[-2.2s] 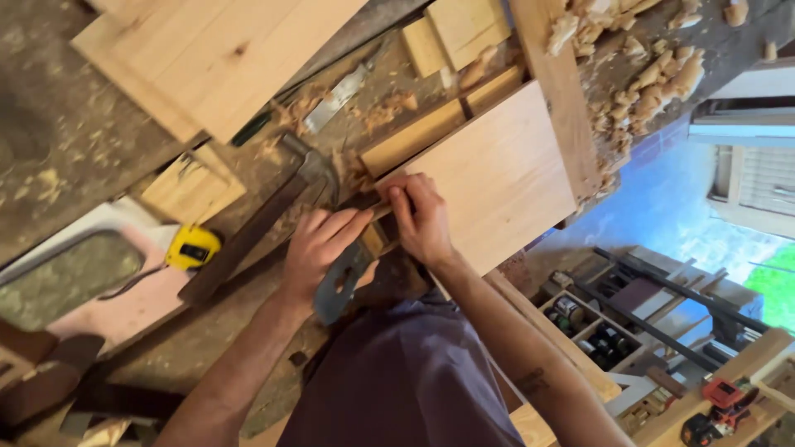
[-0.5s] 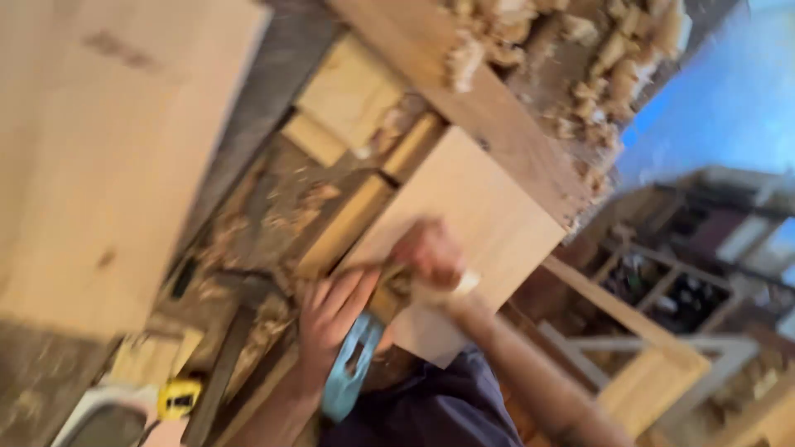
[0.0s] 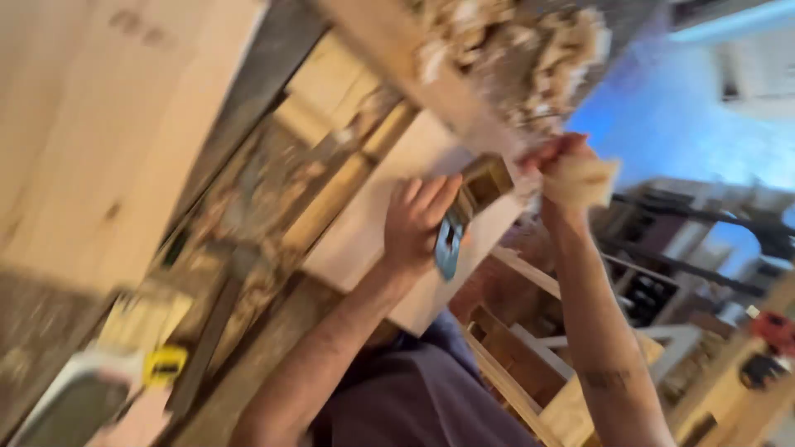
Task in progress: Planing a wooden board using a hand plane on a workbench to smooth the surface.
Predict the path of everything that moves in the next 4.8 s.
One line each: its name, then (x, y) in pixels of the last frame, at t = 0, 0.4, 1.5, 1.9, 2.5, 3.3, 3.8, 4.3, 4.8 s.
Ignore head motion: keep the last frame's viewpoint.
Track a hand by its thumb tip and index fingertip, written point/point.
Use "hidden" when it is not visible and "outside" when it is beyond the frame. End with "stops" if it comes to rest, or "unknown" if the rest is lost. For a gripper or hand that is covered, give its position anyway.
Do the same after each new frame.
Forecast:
wooden hand plane with metal blade: (470, 205) (320, 384) (470, 244) (336, 423) (341, 357) (513, 221) outside outside (342, 390)
left hand: (475, 228)/(458, 180) (340, 386)/(316, 352) (482, 266)/(464, 217) (343, 429)/(320, 399) (357, 363)/(341, 328) (514, 243)/(501, 196) outside/(270, 440) outside (348, 408)/(325, 379)
right hand: (574, 145)/(548, 166) (354, 311)/(337, 320) (511, 213)/(515, 207) (535, 280)/(570, 264) (367, 319)/(355, 312) (609, 204)/(602, 194) (588, 318)/(614, 305) (393, 344)/(389, 303) (360, 334)/(352, 323)

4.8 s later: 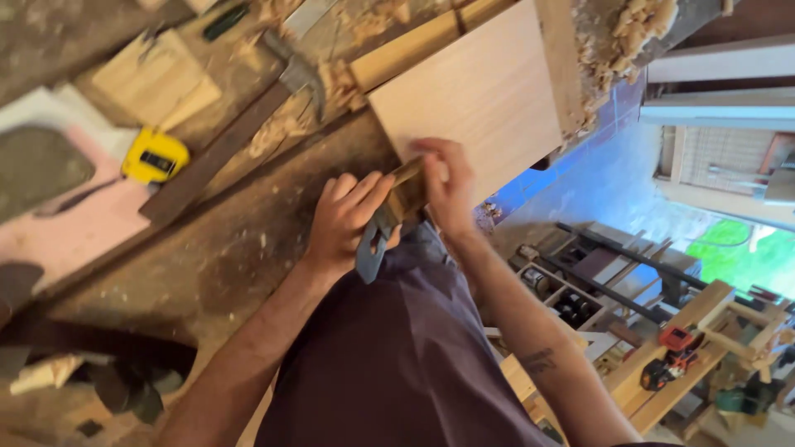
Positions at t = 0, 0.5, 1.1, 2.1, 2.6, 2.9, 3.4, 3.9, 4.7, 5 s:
wooden hand plane with metal blade: (395, 209) (495, 107) (541, 117) (295, 271) (290, 264) (289, 266) (292, 267) (297, 264) (295, 256) (335, 232)
square pale wooden board: (470, 106) (470, 106) (470, 106) (513, 147) (545, 171) (545, 179) (545, 179) (579, 173) (480, 167) (492, 157)
left hand: (401, 223)/(393, 180) (506, 108)/(508, 73) (547, 145)/(544, 98) (315, 280)/(276, 259) (311, 273)/(270, 248) (311, 272)/(270, 246) (312, 274)/(277, 247) (315, 272)/(277, 247) (314, 265)/(276, 240) (350, 250)/(319, 215)
right hand: (431, 156)/(420, 149) (529, 74)/(501, 92) (551, 125)/(552, 117) (545, 200)/(545, 204) (572, 215)/(599, 221) (578, 218)/(599, 222) (584, 220)/(604, 220) (686, 192)/(653, 181) (492, 131)/(506, 81) (509, 120)/(522, 70)

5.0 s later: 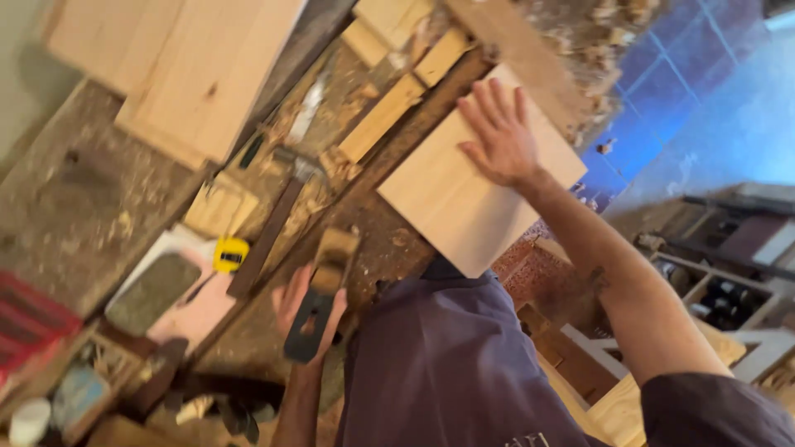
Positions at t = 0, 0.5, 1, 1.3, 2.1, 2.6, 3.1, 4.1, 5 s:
wooden hand plane with metal blade: (325, 283) (351, 223) (500, 50) (561, 48) (394, 161) (528, 69) (364, 227) (415, 213) (561, 61)
left hand: (341, 295)/(309, 273) (368, 226)/(346, 189) (494, 72)/(492, 27) (545, 62)/(550, 15) (408, 168)/(397, 135) (520, 99)/(514, 58) (379, 236)/(364, 198) (428, 220)/(420, 178) (561, 61)/(552, 23)
right hand: (459, 146)/(458, 98) (364, 178)/(353, 167) (476, 87)/(477, 83) outside (434, 120)/(421, 132) (622, 11)/(583, 40) (394, 167)/(387, 184) (454, 163)/(450, 172) outside/(597, 7)

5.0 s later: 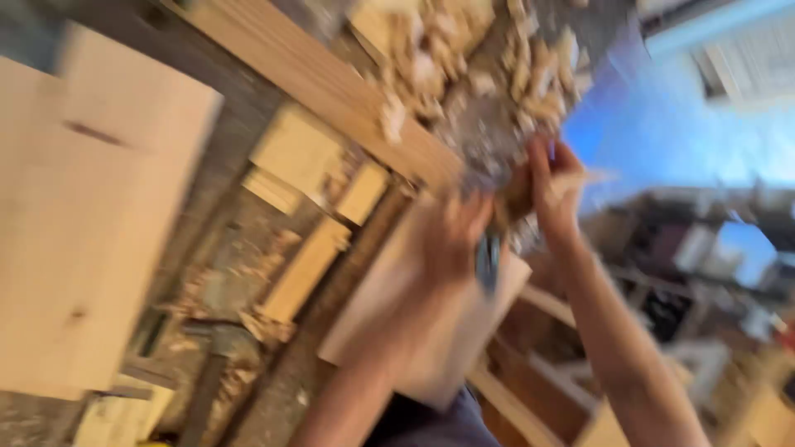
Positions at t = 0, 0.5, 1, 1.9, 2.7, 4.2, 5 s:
wooden hand plane with metal blade: (503, 217) (352, 446) (480, 216) (406, 380) outside outside outside
left hand: (505, 231)/(489, 188) outside/(347, 417) (494, 233)/(481, 194) (419, 368)/(406, 334) (396, 442)/(375, 409) outside outside
right hand: (535, 135)/(529, 151) (373, 370)/(365, 370) (510, 158)/(499, 171) (424, 300)/(418, 300) (393, 363)/(389, 377) (535, 378)/(563, 349) (473, 283)/(496, 242)

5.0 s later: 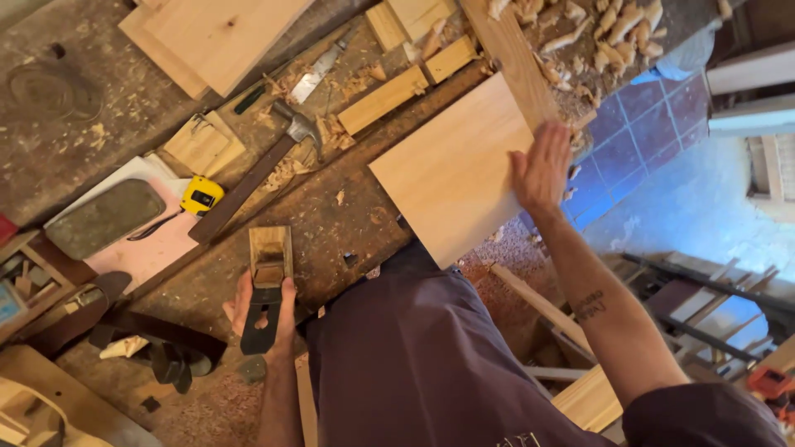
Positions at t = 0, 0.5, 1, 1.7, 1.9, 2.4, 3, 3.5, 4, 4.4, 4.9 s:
wooden hand plane with metal blade: (268, 278) (262, 276) (262, 281) (265, 280) (268, 275) (272, 277) (427, 162) (531, 81) (495, 226) (299, 260) (324, 262)
left hand: (288, 274)/(249, 266) (282, 271)/(243, 265) (282, 276)/(246, 267) (286, 274)/(248, 267) (289, 274)/(251, 267) (293, 278)/(258, 268) (440, 169)/(427, 132) (549, 86)/(540, 52) (491, 247)/(494, 199) (318, 267)/(290, 230) (343, 270)/(315, 238)
right hand: (507, 149)/(538, 118) (409, 199)/(425, 152) (462, 179)/(482, 142) (454, 182)/(464, 140) (457, 177)/(467, 136) (459, 172)/(470, 136) (456, 150)/(465, 131) (560, 89)/(563, 82) (569, 175)/(562, 163) (445, 163)/(456, 126) (460, 166)/(468, 137)

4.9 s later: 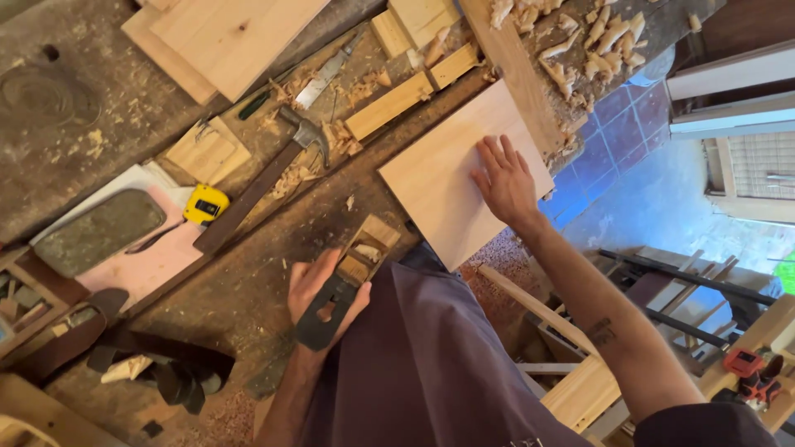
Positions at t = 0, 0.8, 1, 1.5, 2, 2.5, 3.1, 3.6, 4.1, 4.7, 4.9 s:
wooden hand plane with metal blade: (352, 271) (575, 58) (620, 88) (299, 287) (313, 297) (279, 290) (333, 292) (333, 292) (333, 292) hidden hidden
square pale wooden board: (466, 174) (466, 174) (466, 174) (466, 174) (466, 174) (466, 175) (537, 134) (555, 111) (540, 146) (518, 206) (562, 177)
left hand: (371, 278)/(342, 247) (576, 72)/(564, 52) (619, 108)/(618, 69) (319, 291)/(289, 270) (331, 302)/(297, 284) (301, 290)/(265, 278) (336, 271)/(302, 227) (556, 338)/(578, 269) (622, 284)/(657, 209) (422, 142)/(495, 75) (495, 254)/(532, 76)
right hand: (470, 171)/(476, 143) (596, 72)/(595, 64) (684, 66)/(662, 61) (464, 153)/(488, 113) (446, 185)/(471, 140) (504, 212)/(492, 218) (585, 208)/(584, 190) (617, 202)/(617, 189) (560, 237)/(578, 225) (623, 236)/(629, 225) (643, 224)/(688, 215)

